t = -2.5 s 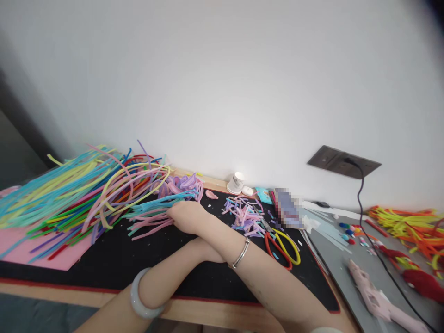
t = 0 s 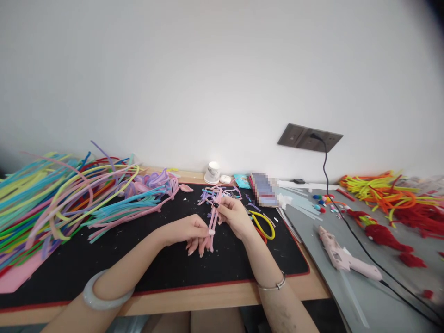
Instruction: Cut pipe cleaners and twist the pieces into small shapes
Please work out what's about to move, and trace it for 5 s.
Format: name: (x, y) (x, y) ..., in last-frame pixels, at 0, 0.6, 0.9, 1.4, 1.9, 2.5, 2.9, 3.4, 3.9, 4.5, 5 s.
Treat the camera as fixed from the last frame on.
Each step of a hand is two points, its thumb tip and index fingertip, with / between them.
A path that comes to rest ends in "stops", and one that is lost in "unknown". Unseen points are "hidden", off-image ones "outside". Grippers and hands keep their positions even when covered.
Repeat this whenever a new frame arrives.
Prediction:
pink pipe cleaner pieces: (214, 219) (209, 221) (209, 228) (208, 230) (209, 229) (209, 229) (209, 224) (208, 218) (204, 205) stops
left hand: (215, 231)/(211, 248) (215, 217)/(212, 230) (217, 228)/(210, 243) (215, 226)/(213, 239) (215, 227)/(212, 237) (215, 227)/(214, 235) (214, 222)/(210, 225) (210, 213)/(207, 221) (200, 195)/(201, 203) (195, 194)/(199, 202) (195, 194)/(197, 202)
right hand: (216, 205)/(215, 208) (210, 209)/(207, 210) (212, 208)/(209, 210) (210, 213)/(212, 214) (210, 217)/(211, 219) (210, 215)/(212, 219) (211, 213)/(212, 218) (211, 209)/(210, 210) (211, 210)/(211, 218) (214, 209)/(213, 216) (215, 209)/(215, 214)

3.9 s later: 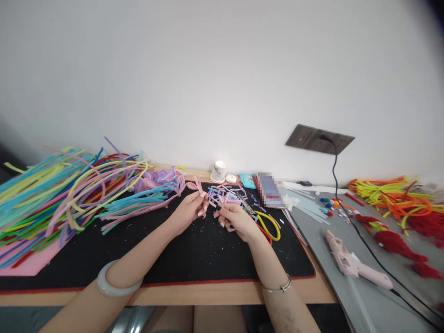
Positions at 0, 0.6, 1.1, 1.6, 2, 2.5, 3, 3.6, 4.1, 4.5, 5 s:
pink pipe cleaner pieces: (211, 203) (212, 202) (212, 202) (211, 203) (211, 202) (213, 203) (214, 203) (215, 204) (216, 203) (219, 201) (223, 210)
left hand: (208, 193)/(208, 201) (203, 192)/(206, 199) (203, 192)/(205, 200) (202, 191)/(204, 198) (202, 192)/(203, 198) (207, 198)/(203, 203) (212, 201)/(212, 207) (211, 197)/(209, 207) (209, 196)/(210, 201) (209, 197)/(209, 196) (221, 215)/(225, 212)
right hand: (218, 208)/(217, 217) (221, 208)/(220, 214) (222, 207)/(221, 212) (221, 209)/(221, 214) (222, 209)/(221, 214) (223, 207)/(221, 212) (223, 200)/(221, 211) (222, 199)/(219, 210) (227, 198)/(226, 215) (234, 199)/(234, 211) (231, 200)/(235, 211)

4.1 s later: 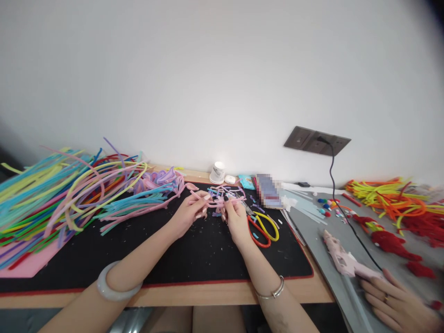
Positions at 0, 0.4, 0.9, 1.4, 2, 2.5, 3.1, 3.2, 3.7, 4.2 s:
pink pipe cleaner pieces: (215, 203) (218, 202) (223, 211) (223, 214) (216, 221) (215, 225) (220, 214) stops
left hand: (209, 197)/(210, 202) (209, 198)/(209, 196) (220, 216)/(224, 213) (214, 207)/(221, 218) (223, 220)/(220, 233) (224, 224)/(214, 235) (224, 222)/(217, 234) (223, 220)/(218, 235) (222, 219)/(220, 235) (222, 220)/(213, 235)
right hand: (226, 199)/(226, 215) (234, 199)/(233, 211) (230, 201)/(234, 212) (229, 202)/(234, 212) (220, 206)/(221, 219) (215, 211)/(219, 222) (222, 203)/(228, 217) (222, 203)/(227, 216) (225, 201)/(227, 213) (222, 204)/(226, 215)

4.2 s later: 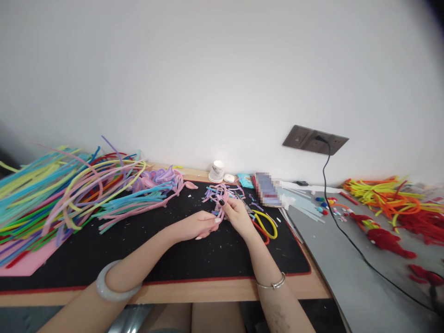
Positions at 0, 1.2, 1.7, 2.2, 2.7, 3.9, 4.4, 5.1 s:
pink pipe cleaner pieces: (221, 210) (225, 204) (216, 204) stops
left hand: (221, 218)/(212, 233) (224, 216)/(221, 221) (215, 200)/(210, 216) (217, 201)/(215, 199) (211, 197)/(220, 204) (211, 196)/(219, 206) (213, 201)/(210, 219) (210, 200)/(208, 212)
right hand: (221, 202)/(225, 213) (229, 196)/(228, 210) (219, 200)/(216, 215) (219, 200)/(217, 215) (216, 203)/(215, 216) (216, 202)/(215, 215) (218, 201)/(216, 215) (224, 198)/(224, 206)

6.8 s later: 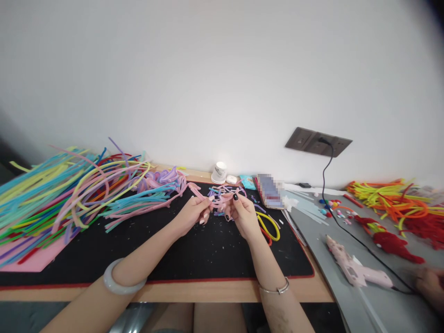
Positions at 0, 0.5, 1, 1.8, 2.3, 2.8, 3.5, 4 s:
pink pipe cleaner pieces: (216, 203) (216, 203) (215, 204) (217, 206) (218, 204) (214, 206) (217, 221) (215, 228)
left hand: (214, 198)/(210, 211) (214, 197)/(208, 214) (215, 198)/(209, 216) (217, 204)/(213, 219) (220, 204)/(218, 206) (216, 204)/(215, 207) (221, 235)/(215, 242) (217, 242)/(216, 247)
right hand: (234, 196)/(224, 198) (225, 204)/(223, 204) (224, 204)/(223, 205) (219, 203)/(217, 216) (221, 200)/(219, 215) (215, 212)/(216, 208) (218, 215)/(221, 217) (216, 219)/(218, 218)

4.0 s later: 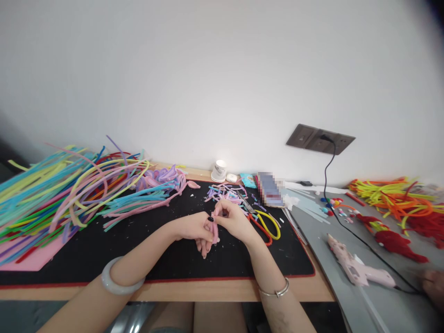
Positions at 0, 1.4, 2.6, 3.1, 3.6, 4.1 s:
pink pipe cleaner pieces: (214, 228) (223, 208) (194, 189) stops
light blue pipe cleaner piece: hidden hidden hidden (139, 190) (161, 167) (206, 172)
left hand: (217, 241)/(215, 246) (223, 211)/(214, 224) unknown
right hand: (215, 218)/(217, 217) (226, 201)/(228, 201) (198, 182)/(195, 180) (162, 181)/(160, 184) (184, 175)/(174, 171) (216, 180)/(210, 182)

